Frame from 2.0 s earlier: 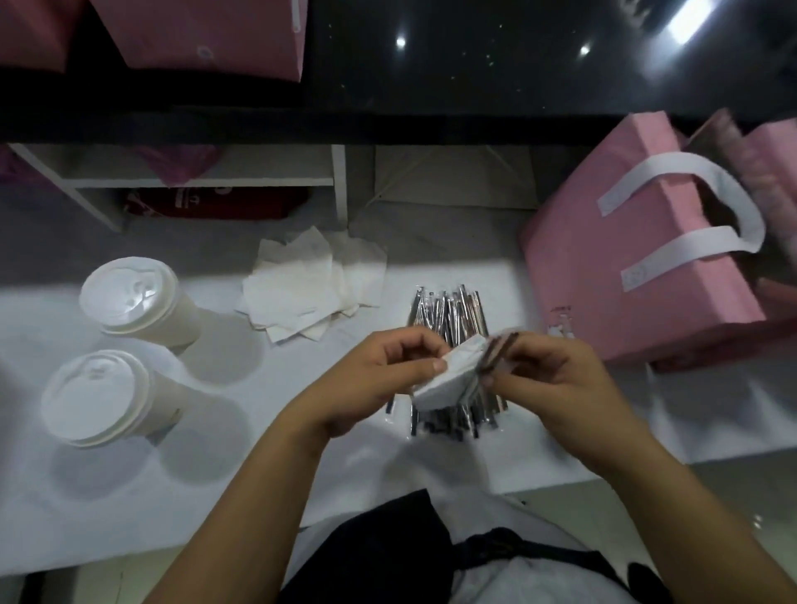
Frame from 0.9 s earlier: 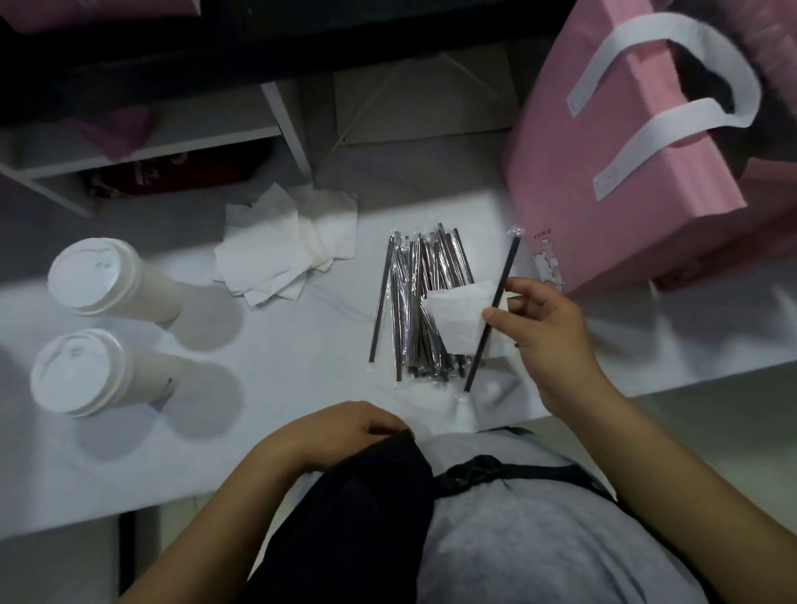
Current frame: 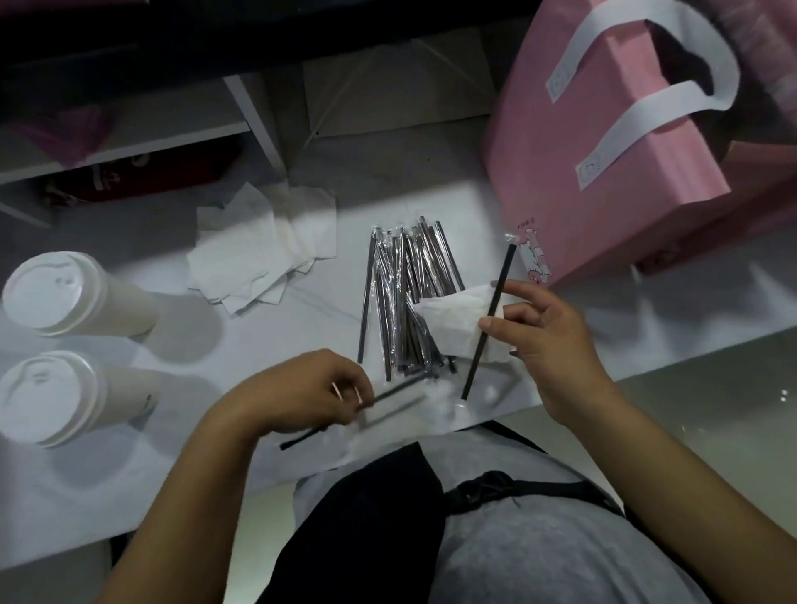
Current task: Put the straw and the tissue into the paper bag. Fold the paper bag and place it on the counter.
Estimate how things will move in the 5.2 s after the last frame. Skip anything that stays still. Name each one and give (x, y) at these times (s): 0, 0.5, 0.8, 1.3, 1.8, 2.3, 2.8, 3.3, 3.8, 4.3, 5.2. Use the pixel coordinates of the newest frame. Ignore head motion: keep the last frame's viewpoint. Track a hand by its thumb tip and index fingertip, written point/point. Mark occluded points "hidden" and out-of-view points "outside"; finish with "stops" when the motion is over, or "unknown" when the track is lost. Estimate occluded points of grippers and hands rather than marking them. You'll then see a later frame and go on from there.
white tissue: (461, 324) (475, 309) (483, 297) (459, 397) (453, 482) outside outside hidden outside outside hidden
wrapped black straw: (488, 320) (492, 308) (506, 303) (485, 372) (437, 470) outside outside outside outside outside hidden
wrapped black straw: (361, 408) (478, 305) (494, 308) (478, 376) (430, 476) outside outside outside outside outside hidden
left hand: (351, 412)/(372, 407) (472, 325)/(468, 310) (487, 329)/(484, 317) (451, 405)/(442, 387) (428, 491)/(422, 480) outside outside outside outside outside outside
right hand: (477, 320)/(490, 281) (487, 306)/(490, 266) (499, 309)/(496, 266) (474, 370)/(457, 326) (432, 481)/(403, 426) outside outside unknown

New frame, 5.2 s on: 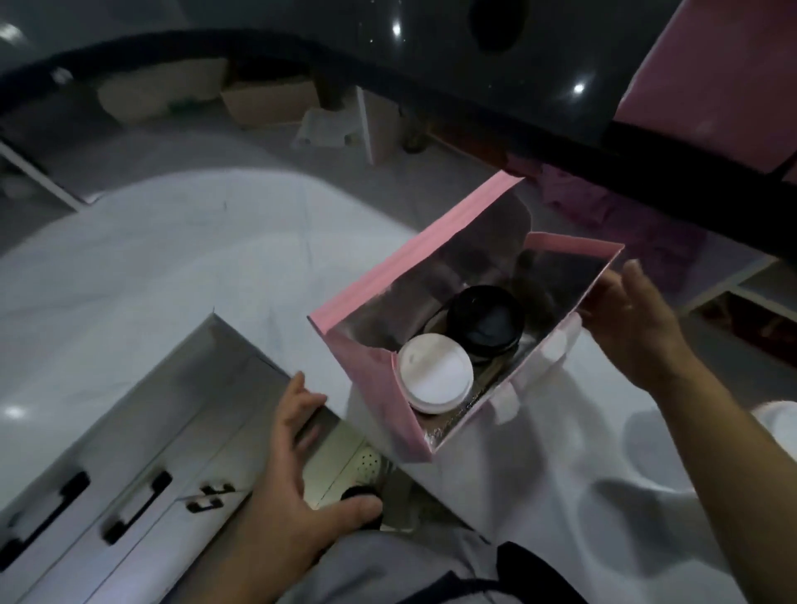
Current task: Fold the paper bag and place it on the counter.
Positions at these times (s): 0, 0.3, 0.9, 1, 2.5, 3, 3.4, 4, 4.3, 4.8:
pink patterned paper bag: (455, 324) (452, 326) (442, 349) (442, 349) (442, 372) (444, 387) (442, 384) (434, 369) (430, 299) (393, 54)
left hand: (385, 520)/(335, 391) (458, 510)/(366, 386) (372, 435)/(366, 356) (367, 431)/(368, 355) (319, 369)/(357, 341) (421, 356)/(413, 331) (353, 363)/(363, 353) (313, 327)/(324, 315) (297, 223)/(313, 215) outside
right hand: (620, 262)/(549, 266) (566, 288)/(532, 293) (570, 349)/(536, 305) (578, 343)/(530, 300) (550, 310)/(528, 300) (484, 346)/(483, 333) (526, 338)/(523, 332) (571, 305)/(550, 300) (574, 222)/(564, 221) outside

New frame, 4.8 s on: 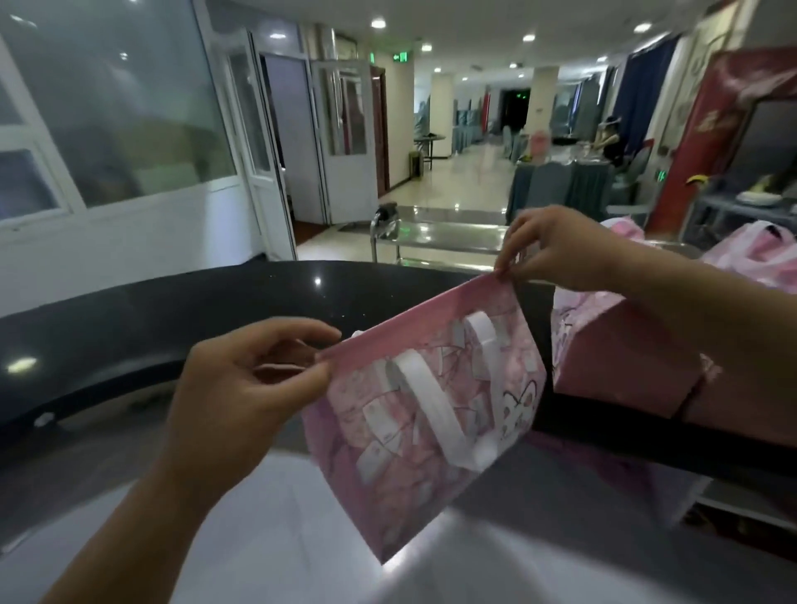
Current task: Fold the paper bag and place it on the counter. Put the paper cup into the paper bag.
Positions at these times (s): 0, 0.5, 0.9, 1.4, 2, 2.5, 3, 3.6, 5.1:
pink patterned paper bag: (423, 411) (505, 343) (514, 339) (495, 326) (508, 319) (503, 327) stops
left hand: (338, 373)/(343, 348) (482, 299)/(488, 275) (512, 294)/(503, 259) (442, 386)/(427, 344) (482, 374)/(452, 336) (476, 372)/(445, 335) outside unknown
right hand: (500, 279)/(493, 275) (508, 220)/(498, 222) (513, 223)/(503, 211) (529, 415)/(554, 382) (523, 392)/(560, 365) (527, 386)/(543, 361) outside unknown

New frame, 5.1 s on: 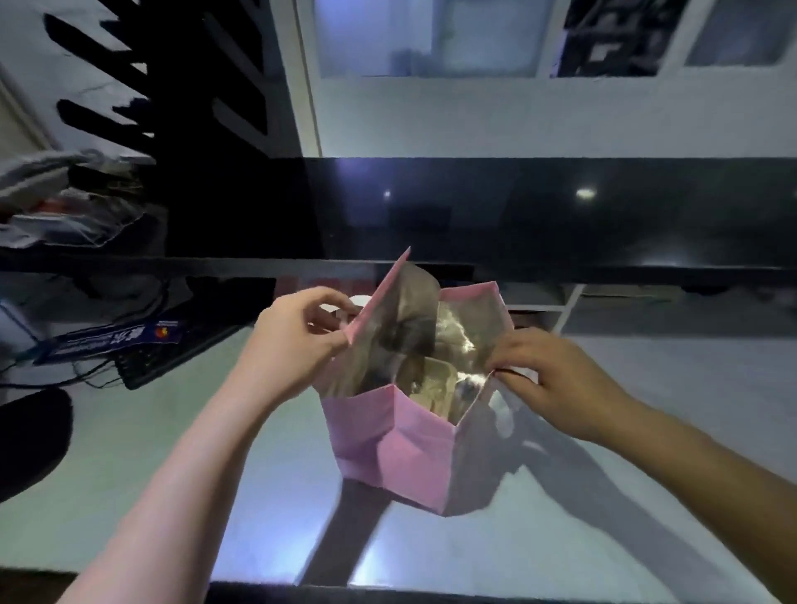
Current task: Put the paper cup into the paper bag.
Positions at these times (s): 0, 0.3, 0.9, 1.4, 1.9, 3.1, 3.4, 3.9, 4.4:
pink patterned paper bag: (408, 386) (579, 504) hidden hidden hidden hidden hidden hidden hidden
left hand: (348, 340)/(365, 321) (488, 407)/(518, 399) unknown
right hand: (498, 377)/(485, 375) (717, 543)/(687, 524) unknown

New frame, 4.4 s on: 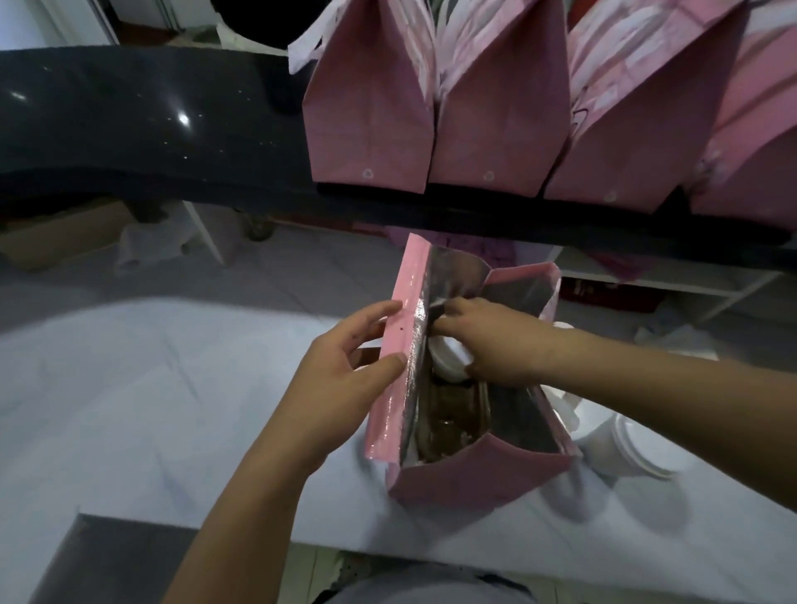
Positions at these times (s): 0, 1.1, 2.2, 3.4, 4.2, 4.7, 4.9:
pink patterned paper bag: (467, 386) (460, 390) (459, 380) (484, 367) (491, 381) (426, 371) (426, 371)
white lidded paper cup: (635, 448) (635, 448) (643, 432) (447, 433) (455, 431) (564, 491) (641, 534)
left hand: (400, 350)/(404, 297) (411, 363)/(422, 320) (491, 469)/(475, 354) (447, 513)/(393, 340) (425, 490)/(403, 336) outside outside
right hand: (460, 364)/(424, 328) (473, 355)/(445, 314) (633, 447)/(640, 388) (464, 439)/(414, 387) (451, 411)/(431, 380) outside outside

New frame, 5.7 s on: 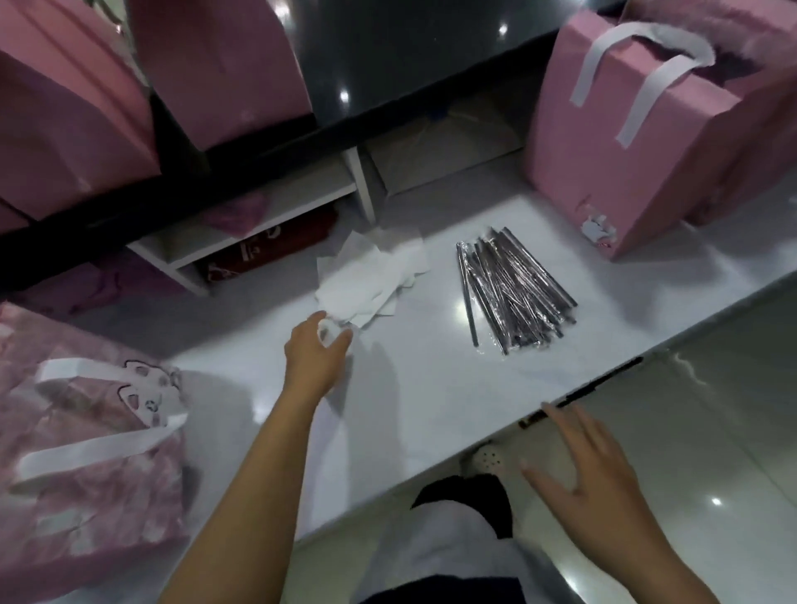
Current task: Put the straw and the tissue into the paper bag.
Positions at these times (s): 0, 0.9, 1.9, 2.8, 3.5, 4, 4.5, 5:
white tissue: (331, 329) (316, 308) (528, 283) (567, 284) (559, 296) (561, 289) stops
white tissue: hidden (355, 283) (367, 304) (537, 262) (551, 291) (556, 286) stops
left hand: (352, 329)/(328, 313) (333, 295)/(333, 292) (369, 314)/(361, 297) (510, 265)/(520, 262) (540, 284)/(545, 276) (545, 279)/(552, 271) (576, 277)/(560, 263) (539, 303)/(537, 289)
right hand: (517, 461)/(535, 403) (470, 308)/(450, 280) (552, 279)/(547, 272) (570, 259)/(571, 261) (564, 279)/(560, 279) (576, 281)/(571, 282) (570, 271)/(560, 263) (586, 269)/(587, 256)

